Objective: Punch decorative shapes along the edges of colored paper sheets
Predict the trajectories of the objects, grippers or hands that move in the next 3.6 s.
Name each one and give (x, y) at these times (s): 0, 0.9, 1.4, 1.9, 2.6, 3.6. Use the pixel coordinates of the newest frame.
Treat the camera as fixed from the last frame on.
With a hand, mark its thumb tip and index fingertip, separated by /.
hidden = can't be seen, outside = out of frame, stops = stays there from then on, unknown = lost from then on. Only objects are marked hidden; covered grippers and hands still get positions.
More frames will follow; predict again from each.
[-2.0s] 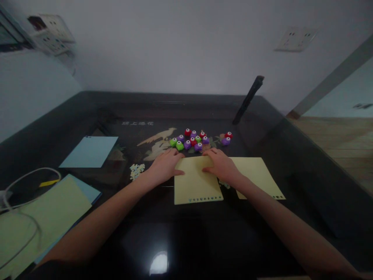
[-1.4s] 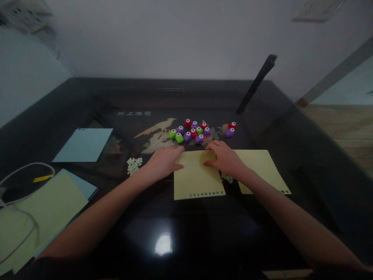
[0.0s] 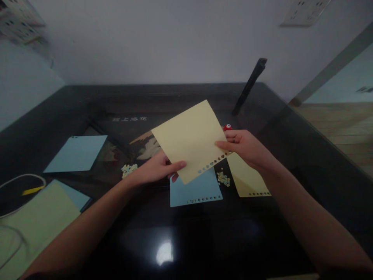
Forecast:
yellow paper sheet: (191, 140) (175, 136) (180, 138) (185, 134) (205, 145) (207, 144)
purple craft punch: hidden (204, 135) (219, 147) (244, 166) (238, 170) (238, 170)
left hand: (187, 165)/(181, 172) (186, 155)/(184, 170) (188, 159)/(186, 171) (194, 159)/(191, 172) (217, 168)/(208, 182) (218, 171)/(209, 183)
right hand: (215, 145)/(216, 147) (208, 140)/(205, 133) (204, 139)/(205, 136) (237, 168)/(232, 161) (238, 170)/(228, 167) (238, 170)/(231, 168)

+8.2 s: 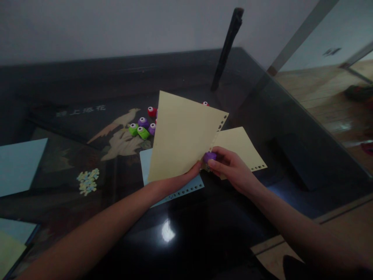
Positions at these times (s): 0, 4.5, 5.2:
yellow paper sheet: hidden (173, 130) (188, 113)
right hand: (207, 161)/(205, 157) (220, 97)/(211, 101) (219, 119)/(224, 116)

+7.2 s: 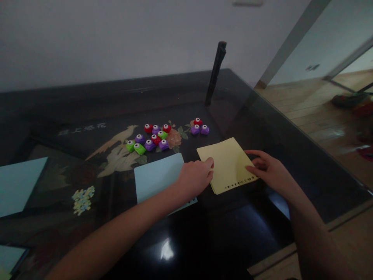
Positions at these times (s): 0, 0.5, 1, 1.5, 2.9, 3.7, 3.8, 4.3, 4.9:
yellow paper sheet: (227, 164) (228, 164) (229, 163) (228, 164) (217, 178) stops
blue paper sheet: (162, 181) (162, 181) (162, 181) (162, 181) (162, 181) (162, 181) (162, 181) (163, 187) (159, 189)
left hand: (210, 171)/(211, 168) (222, 193)/(223, 173) (223, 193)/(224, 173) (224, 191)/(225, 173) (147, 175)/(153, 164) (148, 180)/(145, 163) (148, 181)/(145, 163) (147, 181)/(145, 165) (143, 182)/(143, 167)
right hand: (245, 167)/(244, 154) (245, 167)/(244, 154) (245, 167)/(244, 153) (246, 161)/(244, 155) (227, 160)/(221, 157) (176, 170)/(172, 154) (176, 170)/(171, 155) (180, 164)/(174, 157) (178, 165)/(175, 160)

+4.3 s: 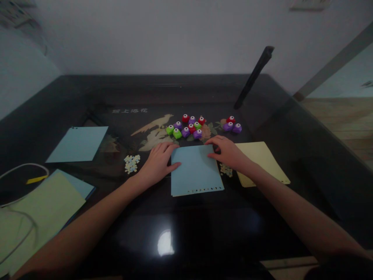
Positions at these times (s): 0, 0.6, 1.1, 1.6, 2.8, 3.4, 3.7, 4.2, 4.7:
blue paper sheet: (195, 169) (192, 169) (192, 164) (199, 150) (244, 142) (249, 141) (248, 140) (251, 138) (264, 132)
green craft punch: (177, 133) (177, 133) (177, 133) (177, 133) (177, 133) (177, 133) (177, 133) (176, 132) (202, 136)
left hand: (179, 162)/(179, 148) (176, 161)/(178, 149) (175, 151)/(174, 146) (179, 155)/(182, 157) (184, 157)/(186, 160) (178, 133)/(175, 128) (178, 137)/(175, 129) (179, 135)/(175, 129) (203, 143)/(202, 133)
right hand: (209, 155)/(205, 146) (208, 154)/(206, 150) (210, 148)/(210, 146) (213, 154)/(212, 154) (248, 152)/(245, 152) (251, 152)/(248, 150) (251, 152)/(248, 150) (252, 151)/(251, 149) (265, 145)/(263, 143)

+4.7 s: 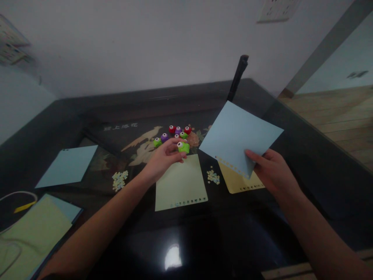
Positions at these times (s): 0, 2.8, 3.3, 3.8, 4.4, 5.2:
blue paper sheet: (240, 138) (235, 146) stops
green craft punch: (184, 147) (208, 161) stops
left hand: (186, 154)/(185, 143) (213, 164)/(209, 163) stops
right hand: (244, 150)/(244, 148) (239, 158)/(244, 165) (238, 159)/(252, 171) unknown

